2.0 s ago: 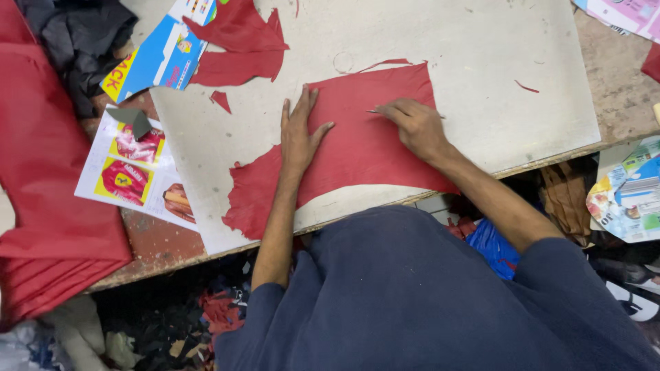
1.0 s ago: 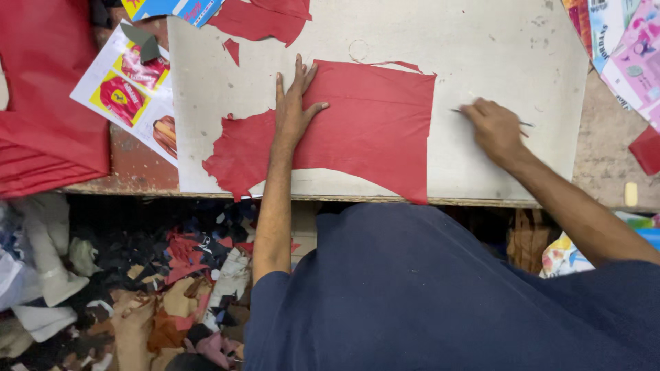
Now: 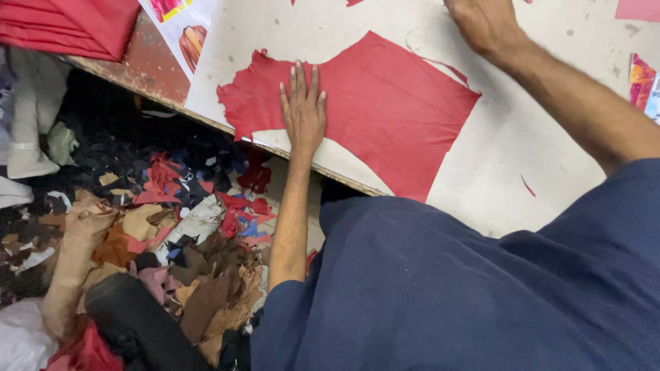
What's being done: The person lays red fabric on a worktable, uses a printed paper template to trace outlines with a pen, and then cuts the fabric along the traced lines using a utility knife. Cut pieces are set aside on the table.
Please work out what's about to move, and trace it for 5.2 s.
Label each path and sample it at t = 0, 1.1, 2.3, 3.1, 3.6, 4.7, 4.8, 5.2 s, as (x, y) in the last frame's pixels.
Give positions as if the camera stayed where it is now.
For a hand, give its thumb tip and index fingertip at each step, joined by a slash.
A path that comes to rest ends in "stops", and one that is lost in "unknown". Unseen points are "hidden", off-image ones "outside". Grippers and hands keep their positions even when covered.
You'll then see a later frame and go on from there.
teal utility knife: hidden (511, 191) (363, 143) (498, 216) (358, 98) (434, 114) (429, 122) (467, 149)
rectangular red fabric panel: hidden hidden (410, 95) (410, 95) (410, 95) (405, 125) (407, 127) (467, 143)
left hand: (323, 91)/(310, 63) (306, 95)/(297, 70) (302, 93)/(291, 67) (301, 95)/(291, 70) (299, 91)/(289, 66) (376, 107)/(368, 100) (381, 104)/(374, 97) (442, 113)/(438, 103)
right hand: (455, 30)/(448, 27) (492, 182)/(479, 170) (345, 134)/(348, 131) (476, 212)/(465, 198) (346, 122)/(341, 120) (417, 116)/(433, 100) (414, 122)/(425, 108) (436, 147)/(443, 135)

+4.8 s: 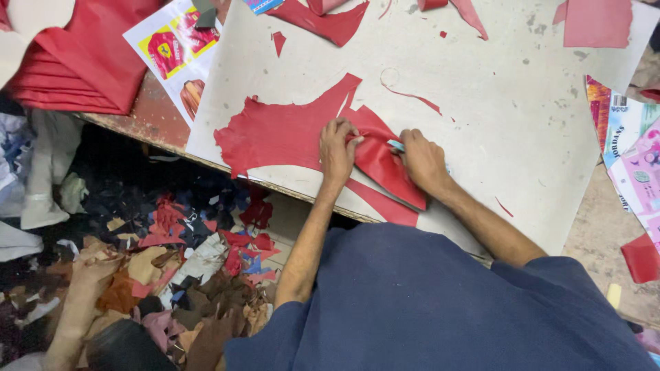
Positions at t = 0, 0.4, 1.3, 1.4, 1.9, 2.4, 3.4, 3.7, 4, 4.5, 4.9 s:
large irregular red fabric piece: (284, 134) (284, 134) (291, 133) (294, 132) (265, 183) (219, 234) (466, 180) (463, 179) (457, 173) (462, 170) (459, 179)
teal utility knife: (406, 150) (440, 173) (597, 206) (597, 206) (597, 206) (597, 206) (597, 206) (602, 184) (567, 175) (447, 145) (487, 240)
rectangular red fabric panel: (384, 157) (419, 169) (619, 135) stops
left hand: (362, 138)/(355, 132) (416, 142)/(411, 133) (260, 130)/(241, 126) (260, 126)/(251, 126) (235, 209)/(230, 197) (223, 236)/(212, 218) (435, 142)/(451, 116) (434, 134)/(438, 114) (426, 126)/(425, 114) (425, 122)/(427, 109) (421, 115)/(424, 95)
right hand: (395, 151)/(405, 138) (415, 173)/(421, 161) (538, 170)/(567, 152) (484, 168)/(504, 144) (349, 212)/(338, 205) (313, 215)/(301, 192) (571, 224)/(592, 215) (599, 191)/(611, 188) (548, 184)/(559, 173) (436, 145)/(438, 128) (474, 242)/(467, 221)

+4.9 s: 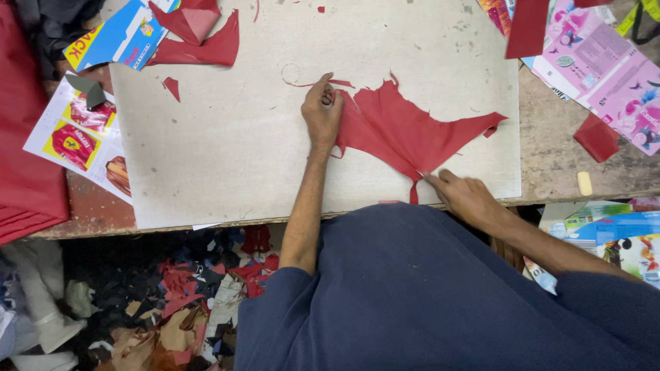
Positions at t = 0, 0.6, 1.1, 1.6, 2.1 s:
large irregular red fabric piece: (404, 132) (336, 193) (333, 185) hidden hidden
teal utility knife: (443, 183) (380, 194) (517, 84) (517, 84) hidden
narrow red fabric offcut: (356, 134) (242, 193) hidden hidden hidden
curved red fabric scrap: (201, 52) (201, 52) (201, 52) (201, 52) (161, 105)
left hand: (336, 92)/(329, 72) (202, 187)/(185, 184) outside (159, 230)/(153, 224) (165, 216)/(137, 200)
right hand: (439, 188)/(425, 170) (395, 197)/(383, 184) (409, 114)/(429, 69) (214, 146)/(186, 129) (184, 119)/(175, 121)

